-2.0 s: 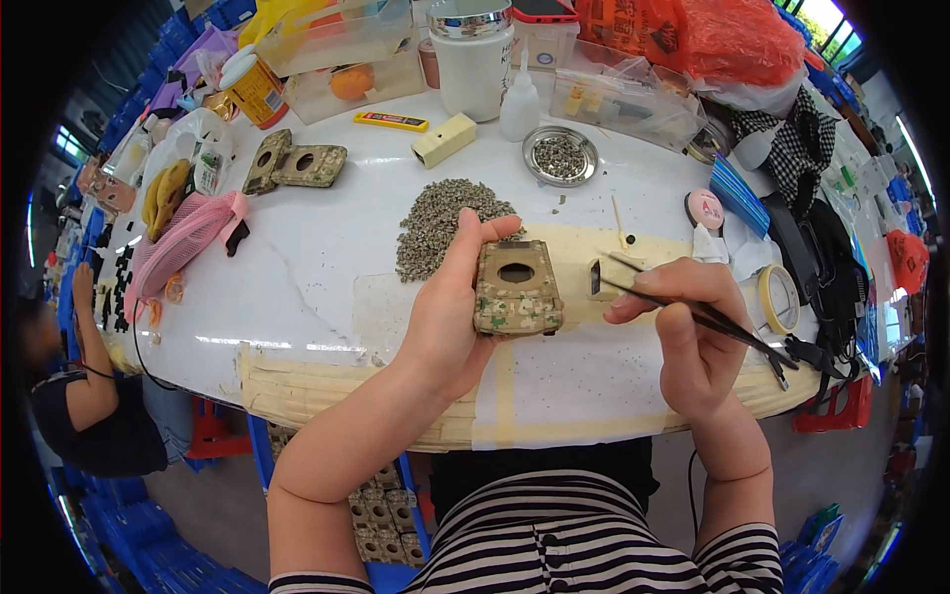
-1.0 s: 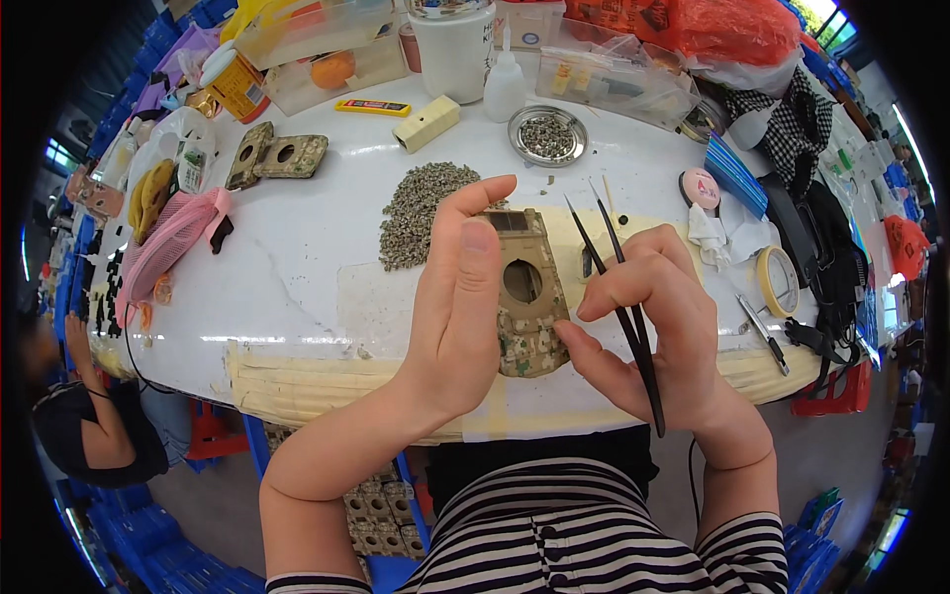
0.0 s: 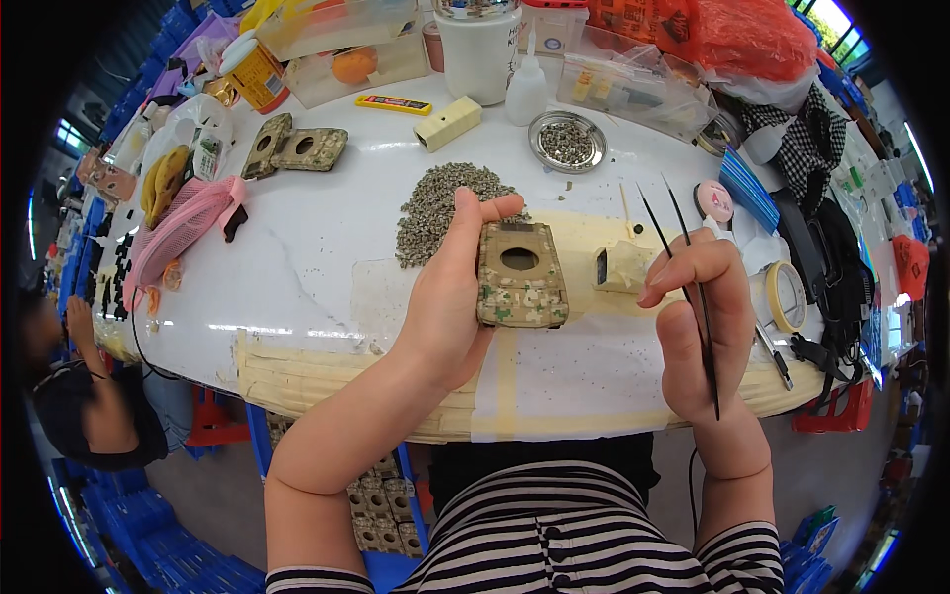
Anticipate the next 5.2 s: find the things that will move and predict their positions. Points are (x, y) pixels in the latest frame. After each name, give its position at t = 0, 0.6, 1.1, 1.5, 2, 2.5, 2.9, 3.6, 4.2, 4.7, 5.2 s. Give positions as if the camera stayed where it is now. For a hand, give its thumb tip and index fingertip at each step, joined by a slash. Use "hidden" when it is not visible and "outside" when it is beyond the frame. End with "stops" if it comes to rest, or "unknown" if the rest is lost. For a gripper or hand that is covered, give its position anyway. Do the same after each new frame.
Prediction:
camouflage toy tank hull: (521, 273) (528, 281) (533, 286) (532, 287) (534, 288) (532, 288) (537, 278) (537, 283) (554, 313) stops
black tweezers: (695, 297) (676, 361) (675, 338) (674, 320) (675, 318) (679, 318) (747, 326) (719, 308) (683, 334) stops
left hand: (456, 191)/(522, 205) (463, 191)/(530, 207) (463, 192)/(534, 203) (465, 195)/(535, 205) (467, 195)/(535, 206) (469, 193)/(535, 205) (525, 217)/(534, 181) (554, 234)/(555, 204) (582, 269)/(588, 246) stops
right hand: (644, 310)/(658, 277) (592, 373)/(589, 332) unknown

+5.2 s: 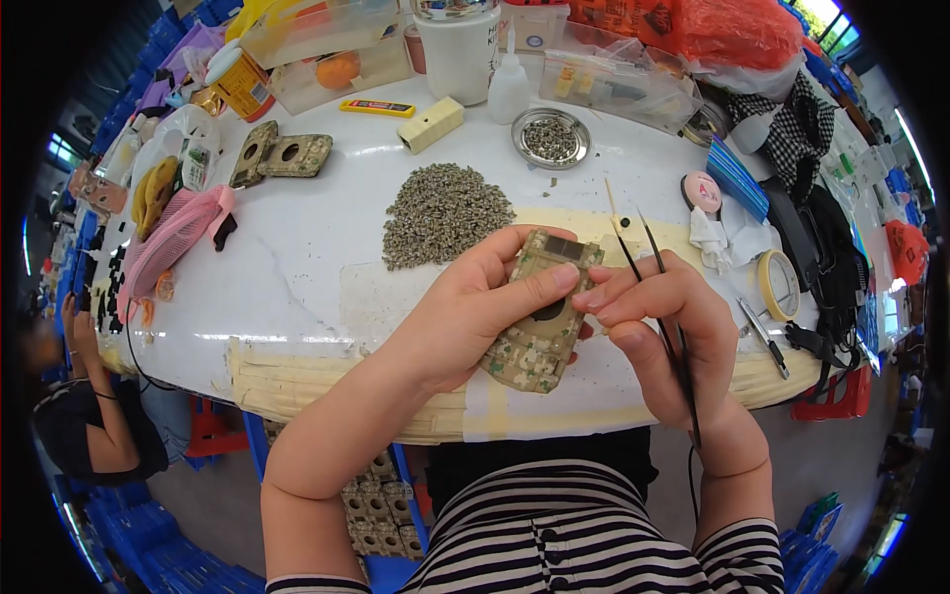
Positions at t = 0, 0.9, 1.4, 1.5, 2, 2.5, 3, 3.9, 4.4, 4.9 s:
camouflage toy tank hull: (542, 310) (534, 296) (541, 297) (543, 297) (544, 300) (542, 298) (555, 339) (553, 334) (551, 327) (548, 328)
black tweezers: (667, 324) (724, 319) (688, 337) (686, 331) (683, 332) (685, 332) (687, 386) (678, 394) (683, 379) (702, 335)
left hand: (569, 265)/(575, 243) (557, 254)/(556, 224) (561, 283)/(548, 214) (562, 284)/(550, 215) (562, 287)/(553, 217) (560, 281)/(541, 203) (578, 308)/(589, 320) (575, 306)/(584, 314) (572, 306)/(579, 309) (570, 302)/(575, 308)
right hand: (600, 327)/(610, 309) (670, 321)/(686, 249) (621, 362)/(623, 329) (621, 351)/(623, 327) (616, 350)/(618, 332) (624, 347)/(625, 328) (609, 368)/(638, 332) (598, 372)/(628, 341) (603, 366)/(635, 329) (627, 340)/(648, 307)

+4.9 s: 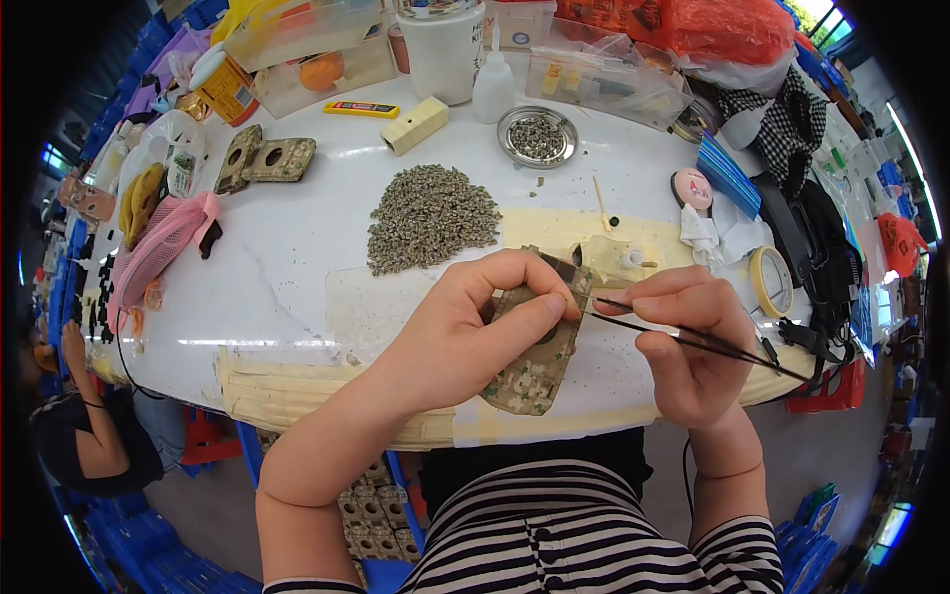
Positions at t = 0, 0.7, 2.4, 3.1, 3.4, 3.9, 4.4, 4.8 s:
camouflage toy tank hull: (536, 333) (539, 329) (528, 321) (520, 320) stops
black tweezers: (695, 339) (694, 296) (704, 312) (670, 331) (670, 335) (668, 339) stops
left hand: (558, 305)/(564, 311) (562, 318)/(565, 315) (543, 271)/(563, 294) (532, 261)/(561, 290) stops
right hand: (617, 344)/(639, 310) (650, 293)/(636, 290) (654, 315)/(646, 303) (589, 357)/(593, 338) (587, 359)/(595, 340) stops

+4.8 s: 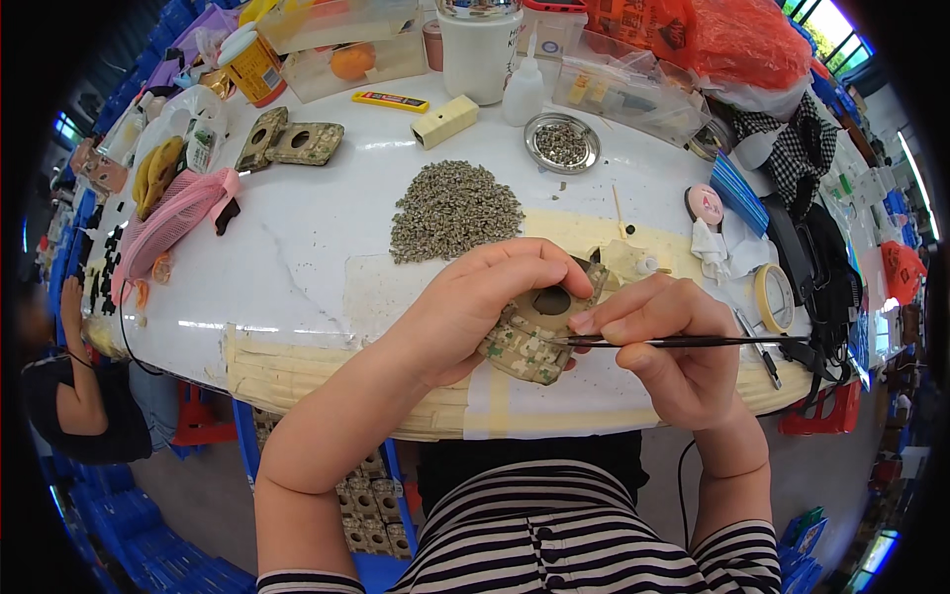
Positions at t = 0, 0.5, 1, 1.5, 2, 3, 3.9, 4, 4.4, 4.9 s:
camouflage toy tank hull: (543, 316) (543, 317) (544, 319) (543, 319) (544, 319) (543, 320) (268, 266) (249, 275) (242, 259) (242, 266)
black tweezers: (681, 342) (681, 344) (682, 343) (682, 343) (682, 343) (679, 345) (793, 329) (794, 316) stops

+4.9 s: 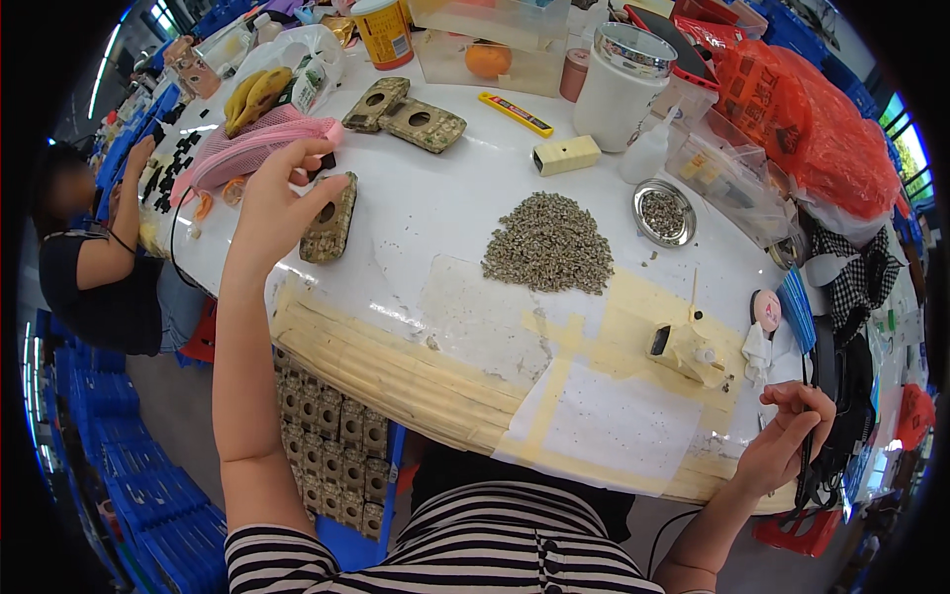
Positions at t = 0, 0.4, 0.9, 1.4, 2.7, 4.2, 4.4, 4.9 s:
black tweezers: (806, 438) (799, 430) (704, 424) (751, 433) (772, 441) (769, 417) (765, 412) (760, 429)
camouflage toy tank hull: (423, 125) (425, 125) (615, 322) (679, 352) (649, 319) (654, 327) (650, 321) (644, 296)
wooden toothpick: (718, 365) (718, 365) hidden hidden (736, 383) (717, 378) (738, 366) (722, 360)
left hand: (351, 183)/(339, 149) (405, 148)/(415, 121) (563, 317)/(566, 302) (661, 388)/(652, 246) (645, 296)/(655, 284) (651, 305)/(658, 283) (647, 294)/(656, 282) (636, 271)/(656, 268)
right hand: (817, 422)/(801, 391) (806, 417)/(790, 389) (614, 430)/(690, 407) (674, 425)/(736, 405) (734, 398)/(760, 386) (748, 378)/(751, 373) (752, 370)/(761, 369) (729, 421)/(761, 366)

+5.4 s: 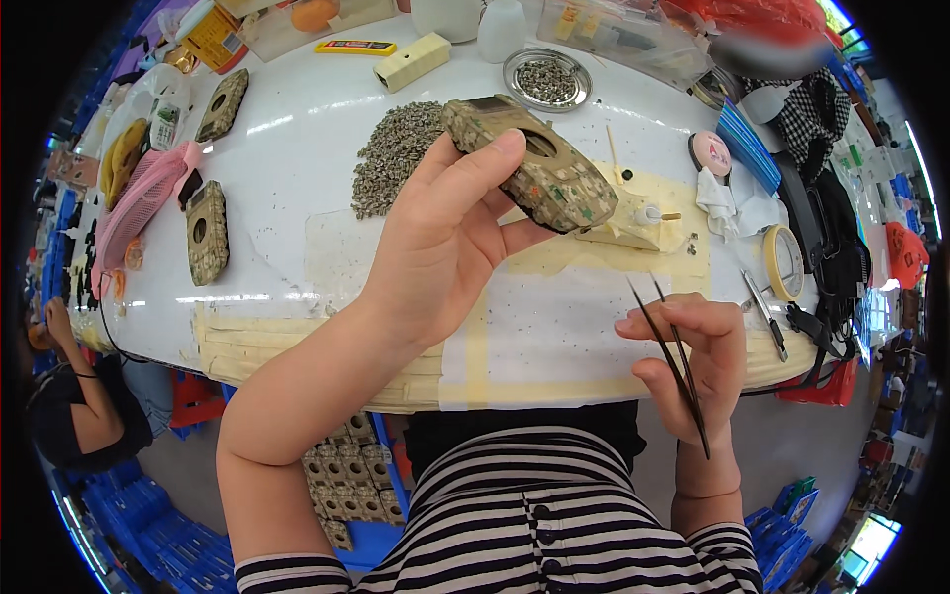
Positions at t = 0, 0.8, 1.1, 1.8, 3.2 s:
black tweezers: (675, 364) (626, 302) (618, 304) (615, 310) (569, 392)
left hand: (502, 132)/(533, 127) (479, 118)/(532, 115) (480, 119)/(533, 114) (480, 118)/(533, 116) (501, 123)/(523, 122)
right hand: (622, 377)/(667, 295) (562, 311)/(559, 307) (556, 316)/(557, 311) (545, 324)/(549, 311) (527, 383)/(535, 370)

